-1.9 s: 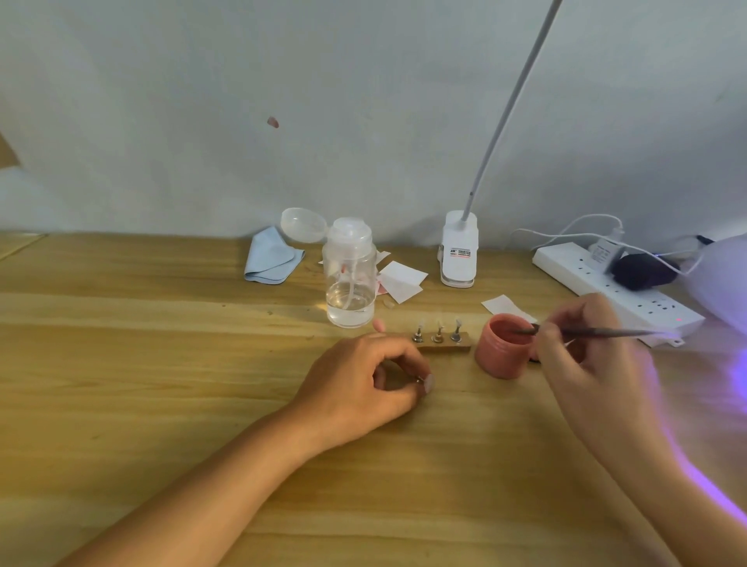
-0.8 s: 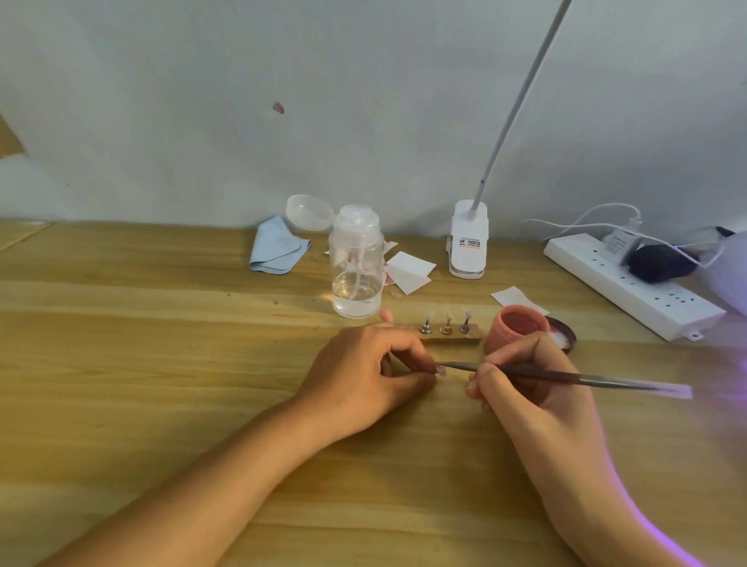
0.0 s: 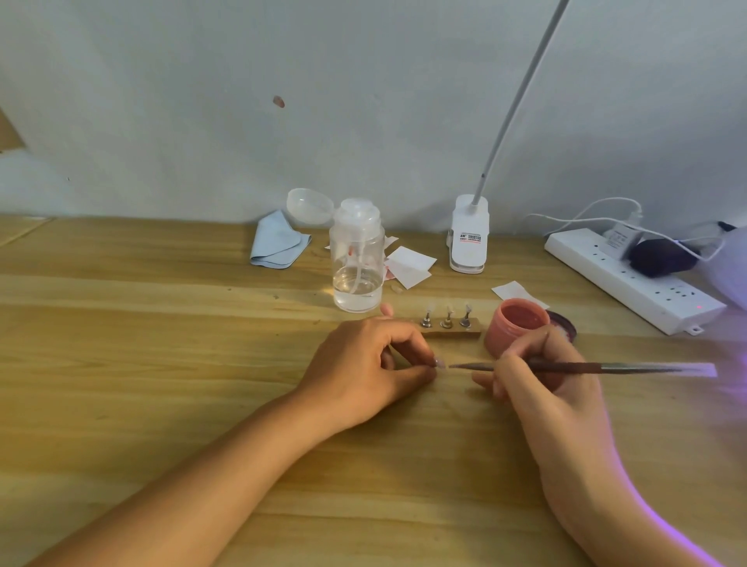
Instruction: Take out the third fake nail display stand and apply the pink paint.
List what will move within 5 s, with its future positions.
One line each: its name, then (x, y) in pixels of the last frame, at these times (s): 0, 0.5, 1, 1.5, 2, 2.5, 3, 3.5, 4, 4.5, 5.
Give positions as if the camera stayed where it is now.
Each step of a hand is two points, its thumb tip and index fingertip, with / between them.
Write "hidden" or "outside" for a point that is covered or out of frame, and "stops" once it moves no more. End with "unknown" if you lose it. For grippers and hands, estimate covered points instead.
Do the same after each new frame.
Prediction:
nail art brush: (580, 368) (581, 364) (575, 363) (565, 364) (643, 352) (603, 319) (571, 361) (578, 365) (572, 372) (574, 371) (569, 370)
right hand: (487, 362)/(502, 368) (496, 353)/(506, 362) (490, 355)/(505, 365) (482, 349)/(494, 359) (552, 315)/(568, 319) (548, 307)/(552, 318) (493, 347)/(506, 358) (494, 359)/(508, 368) (484, 360)/(496, 361) stops

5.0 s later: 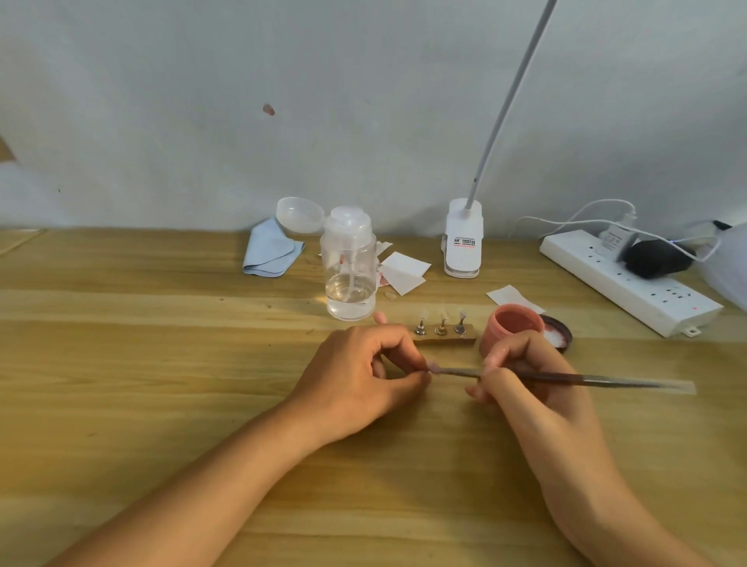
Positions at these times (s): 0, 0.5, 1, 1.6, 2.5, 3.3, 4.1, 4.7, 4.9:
nail art brush: (563, 379) (579, 374) (635, 325) (633, 338) (569, 382) (580, 379) (540, 409) (556, 416) (553, 414)
small metal stand with fake nail (second): (431, 368) (426, 367) (425, 367) (425, 361) (429, 369) (429, 369) (455, 354) (470, 366) (473, 367)
left hand: (426, 378)/(419, 377) (428, 376)/(420, 377) (427, 378)/(426, 376) (430, 374)/(429, 373) (428, 376)/(424, 377) (427, 376)/(421, 377) (443, 363)/(471, 348) (451, 374)/(448, 347) (387, 340)/(355, 334)
right hand: (480, 365)/(488, 374) (493, 362)/(499, 373) (575, 311)/(571, 321) (571, 313)/(549, 308) (475, 373)/(489, 384) (487, 369)/(502, 387) (451, 377)/(475, 342) (456, 380)/(493, 351) (466, 381)/(496, 351)

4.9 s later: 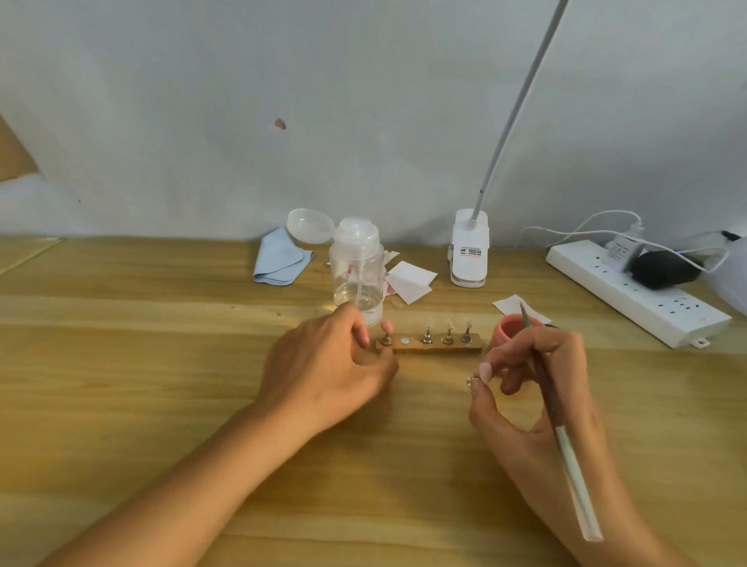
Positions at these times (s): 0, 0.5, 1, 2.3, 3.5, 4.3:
nail art brush: (558, 423) (529, 430) (533, 435) (546, 434) (525, 417) (606, 377)
small metal stand with fake nail (second): (479, 376) (462, 386) (464, 378) (389, 341) stops
small metal stand with fake nail (third): (427, 337) (432, 339) (450, 363) (458, 367) stops
wooden nail stand base: (428, 344) (431, 345) (438, 369) (440, 378) (429, 376) (412, 356)
left hand: (394, 349)/(363, 342) (402, 356)/(390, 342) (425, 376)/(403, 363) (419, 381)/(412, 365) (419, 379)/(412, 352) (403, 358)/(395, 323)
right hand: (472, 390)/(502, 360) (459, 404)/(482, 374) (469, 384)/(491, 364) (473, 387)/(472, 370) (460, 382)/(466, 380) (565, 334)/(578, 332)

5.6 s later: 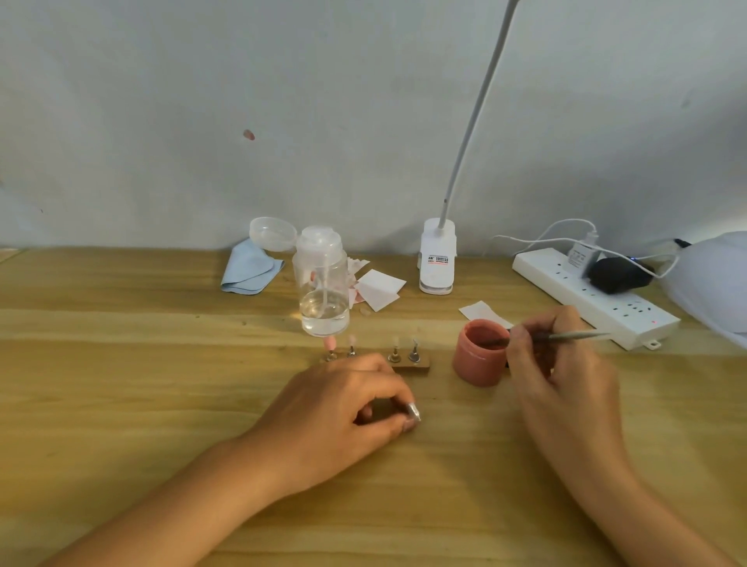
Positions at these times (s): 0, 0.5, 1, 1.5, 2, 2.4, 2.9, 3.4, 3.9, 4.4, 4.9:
nail art brush: (549, 338) (588, 345) (531, 385) (518, 404) (514, 407) (572, 395) (571, 376) (586, 388) (519, 442) (508, 450) (577, 365)
small metal stand with fake nail (third): (412, 413) (398, 409) (385, 419) (384, 406) (384, 406) (383, 405) (386, 409) (382, 404) stops
pink paint jar: (481, 352) (481, 352) (481, 352) (481, 352) (481, 352) (481, 352) (482, 363) (463, 372) stops
left hand: (419, 424)/(421, 412) (405, 413)/(398, 405) (389, 414)/(393, 415) (388, 409)/(384, 407) (388, 408)/(383, 406) (387, 409)/(386, 401) (388, 414)/(391, 406) (386, 407)/(386, 401) stops
right hand: (515, 332)/(520, 340) (553, 319)/(545, 316) (451, 365)/(478, 380) (439, 386)/(454, 396) (433, 388)/(448, 403) (495, 337)/(490, 343) (525, 352)/(510, 355) (540, 350)/(517, 342) (428, 397)/(435, 404) (416, 414)/(427, 418) (527, 335)/(509, 342)

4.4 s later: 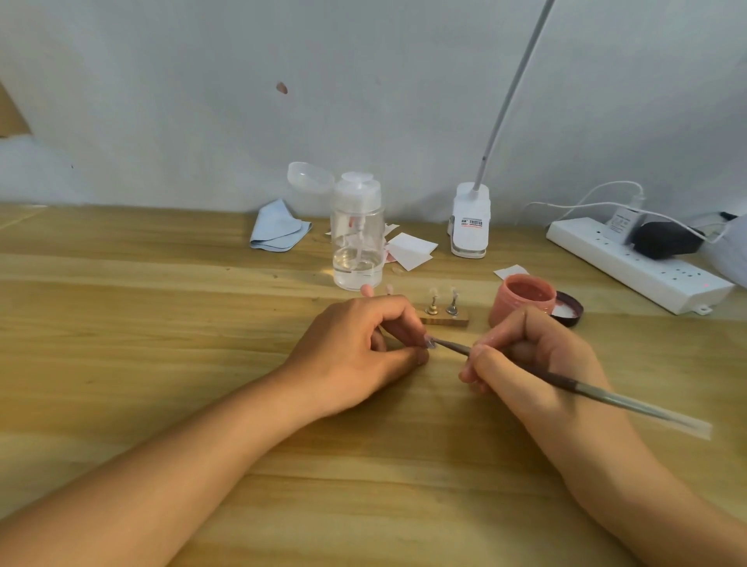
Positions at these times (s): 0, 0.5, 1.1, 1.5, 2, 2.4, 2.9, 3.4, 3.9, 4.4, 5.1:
nail art brush: (570, 385) (647, 299) (634, 311) (637, 309) (575, 338) (635, 304) (633, 309) (640, 319) (636, 321) (609, 344) (577, 357)
right hand: (467, 351)/(479, 355) (588, 273)/(569, 278) (575, 284)/(565, 300) (560, 285)/(551, 282) (483, 326)/(494, 337) (571, 281)/(591, 285) (557, 282)/(566, 283) (567, 284)/(555, 281) (571, 283)/(578, 282) (517, 307)/(509, 308) (463, 343)/(479, 348)

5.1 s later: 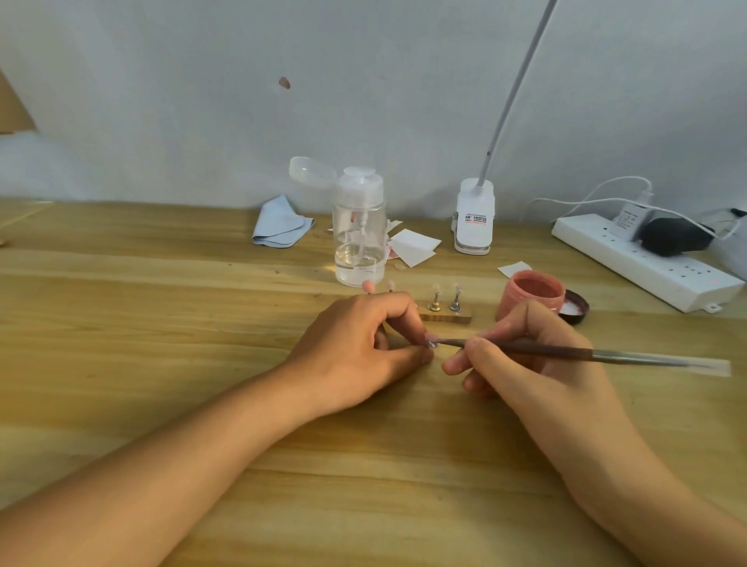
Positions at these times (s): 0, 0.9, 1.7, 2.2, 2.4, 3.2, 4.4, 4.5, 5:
nail art brush: (581, 354) (583, 348) (588, 362) (652, 324) (651, 311) (596, 341) (657, 316) (657, 316) (646, 317)
small metal stand with fake nail (third): (431, 344) (427, 346) (437, 338) (434, 336) (435, 330) (439, 338) (438, 329) stops
pink paint jar: (530, 293) (530, 293) (530, 293) (530, 293) (530, 293) (530, 293) (542, 304) (542, 305) (527, 305)
left hand: (431, 353)/(425, 347) (428, 357)/(424, 349) (430, 355)/(430, 347) (432, 348)/(433, 340) (429, 344)/(437, 337) (431, 347)/(435, 346) (429, 344)/(438, 339) stops
right hand: (465, 340)/(482, 345) (480, 332)/(496, 341) (473, 347)/(490, 348) (577, 282)/(572, 267) (593, 287)/(594, 292) (504, 327)/(512, 340) (590, 290)/(601, 300) (583, 291)/(595, 297) (579, 290)/(575, 286)

